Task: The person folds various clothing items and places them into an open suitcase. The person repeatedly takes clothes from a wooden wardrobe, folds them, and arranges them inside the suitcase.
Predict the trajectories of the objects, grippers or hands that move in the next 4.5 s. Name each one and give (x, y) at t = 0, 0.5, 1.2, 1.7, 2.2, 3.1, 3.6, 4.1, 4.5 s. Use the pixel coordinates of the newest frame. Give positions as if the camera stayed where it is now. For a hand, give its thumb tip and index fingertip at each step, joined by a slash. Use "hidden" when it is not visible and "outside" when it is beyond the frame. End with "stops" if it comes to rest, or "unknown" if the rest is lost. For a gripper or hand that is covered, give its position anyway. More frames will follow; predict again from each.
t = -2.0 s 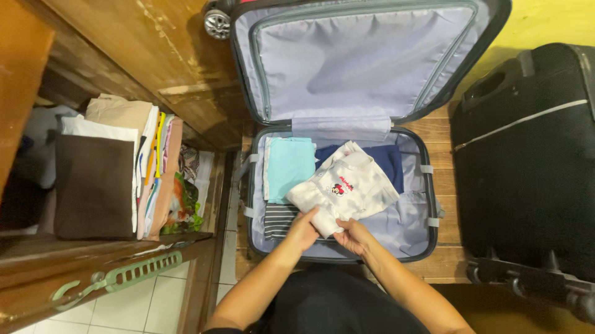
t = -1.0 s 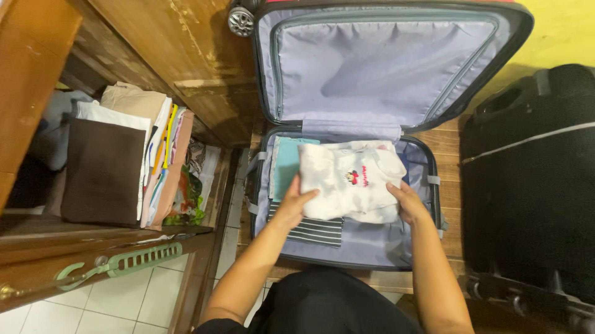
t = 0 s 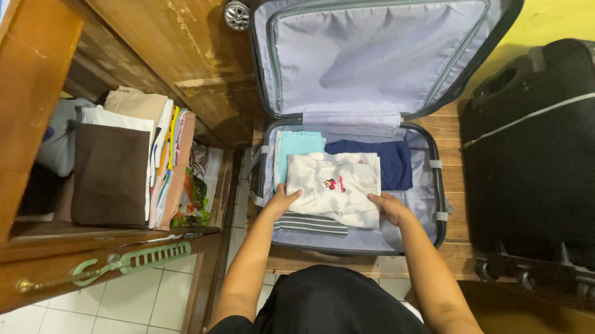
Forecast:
white Minnie Mouse garment: (333, 188) (334, 187) (336, 199) (335, 199) (337, 203) (269, 178) (158, 159) (99, 142) (106, 151)
left hand: (301, 192)/(289, 184) (304, 191)/(293, 181) (300, 191)/(305, 192) (297, 194)/(288, 181) (302, 203)/(303, 184) (230, 204)/(208, 166) (136, 197)/(101, 172) (103, 182)/(73, 182) (86, 194)/(77, 196)
right hand: (369, 195)/(367, 195) (369, 199)/(367, 193) (368, 205)/(358, 206) (369, 209)/(366, 195) (375, 211)/(371, 196) (318, 178)/(307, 154) (202, 142)/(179, 123) (116, 110)/(91, 99) (89, 125)/(82, 120)

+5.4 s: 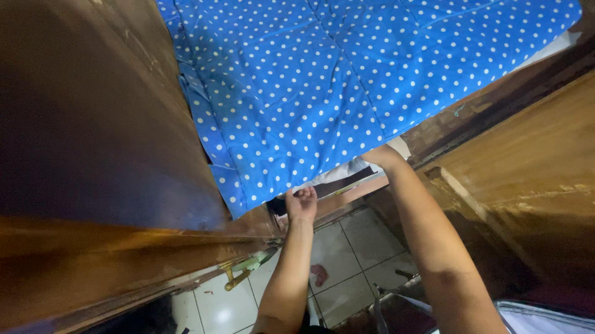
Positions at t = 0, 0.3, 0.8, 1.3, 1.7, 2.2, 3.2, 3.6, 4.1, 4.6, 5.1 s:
white Minnie Mouse garment: (339, 173) (330, 174) (322, 175) (325, 178) (332, 177) (324, 176) stops
left hand: (287, 182)/(295, 180) (280, 186)/(285, 182) (282, 195)/(286, 192) (307, 165)/(294, 158) (309, 162)/(297, 150) (348, 155)/(334, 142) outside outside outside outside outside
right hand: (347, 142)/(344, 128) (351, 146)/(350, 130) (354, 159)/(353, 147) (326, 163)/(326, 148) (331, 145)/(334, 125) (383, 185)/(391, 165) outside outside outside outside outside

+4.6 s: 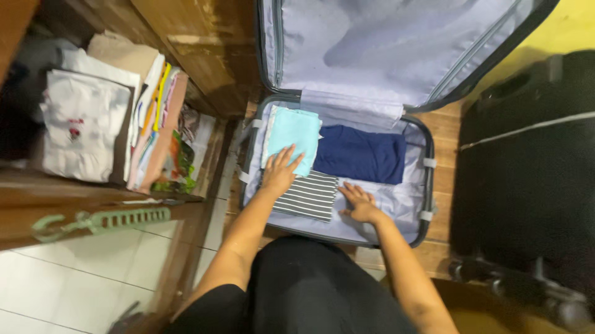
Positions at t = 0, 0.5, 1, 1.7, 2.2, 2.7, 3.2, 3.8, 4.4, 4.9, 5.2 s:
light blue and white patterned baby clothes: (294, 139) (294, 147) (311, 165) (315, 183) (323, 177) (316, 185) stops
left hand: (294, 176)/(303, 155) (288, 179)/(297, 169) (279, 178)/(283, 169) (307, 191)/(314, 185) (293, 173)/(295, 168) (278, 174)/(275, 149) (287, 159)/(280, 155) (282, 166)/(277, 159) (291, 176)/(292, 164) (287, 159)/(278, 148) (289, 156)/(281, 157)
right hand: (342, 215)/(341, 190) (323, 170)/(320, 167) (313, 166)/(313, 152) (315, 182)/(317, 175) (351, 177)/(346, 172) (354, 201)/(360, 191) (335, 208)/(348, 184) stops

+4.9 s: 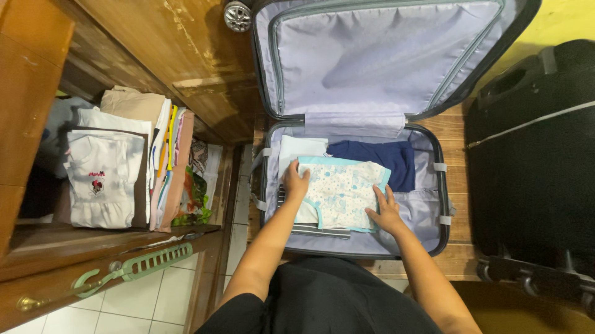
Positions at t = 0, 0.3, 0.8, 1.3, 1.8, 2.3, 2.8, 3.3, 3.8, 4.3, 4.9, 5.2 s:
light blue and white patterned baby clothes: (340, 193) (339, 193) (336, 193) (328, 196) (332, 193) (337, 188) (340, 190) (325, 197) (341, 184) (360, 179) (354, 176) (346, 179)
left hand: (308, 170)/(298, 160) (309, 166)/(301, 168) (314, 170)/(310, 170) (327, 204)/(325, 201) (297, 181)/(280, 162) (301, 187)/(283, 165) (323, 189)/(315, 172) (345, 182)/(343, 168) (354, 177)/(364, 162) (301, 194)/(318, 183) (319, 181)/(307, 175) (307, 196)/(290, 176)
right hand: (366, 211)/(375, 186) (366, 211)/(374, 186) (364, 209)/(372, 185) (361, 179)/(355, 158) (371, 166)/(371, 153) (372, 199)/(376, 194) (367, 207)/(364, 181) (368, 194)/(368, 187) (365, 205)/(363, 188) (390, 222)/(389, 206) (390, 232)/(391, 226) (396, 225)/(396, 221)

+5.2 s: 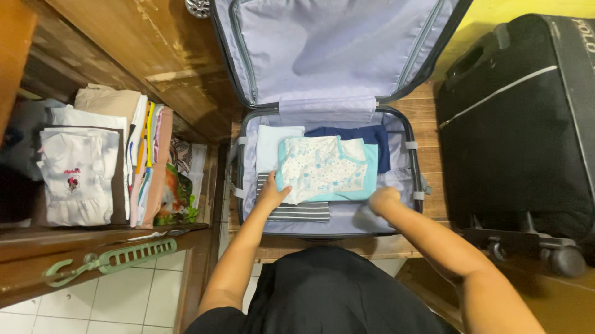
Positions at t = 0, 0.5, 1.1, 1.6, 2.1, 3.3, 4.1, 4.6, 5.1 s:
light blue and white patterned baby clothes: (326, 169) (316, 169) (315, 166) (316, 166) (315, 166) (314, 167) (320, 174) (218, 162) (57, 163)
left hand: (290, 189)/(272, 171) (280, 175)/(263, 166) (280, 178)/(276, 165) (278, 176)/(276, 165) (278, 177)/(276, 165) (279, 179)/(253, 161) (277, 179)/(282, 174) (172, 192)/(183, 168) (59, 210)/(68, 192)
right hand: (379, 209)/(379, 205) (347, 170)/(352, 161) (357, 164)/(356, 159) (351, 190)/(351, 187) (357, 188)/(354, 184) (352, 183)/(366, 175) (362, 169)/(355, 168) (291, 142)/(283, 133) (126, 128)/(120, 108)

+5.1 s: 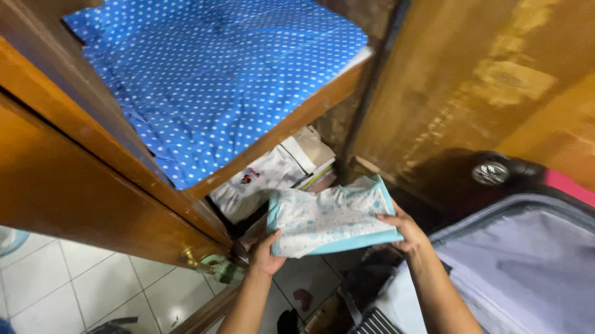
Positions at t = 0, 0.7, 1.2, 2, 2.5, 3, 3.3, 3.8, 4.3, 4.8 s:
light blue and white patterned baby clothes: (331, 219) (288, 166) (294, 159) (294, 159) (289, 152) stops
left hand: (278, 232)/(286, 217) (255, 184)/(248, 179) (264, 181)/(256, 176) (278, 154)/(271, 146) (281, 162)/(271, 156) (330, 197)/(326, 174) (410, 282)/(418, 252) outside outside outside
right hand: (379, 219)/(377, 194) (315, 147)/(314, 141) (321, 140)/(321, 135) (289, 162)/(289, 155) (288, 163)/(294, 150) (337, 239)/(336, 216) (414, 325)/(419, 295) outside outside outside

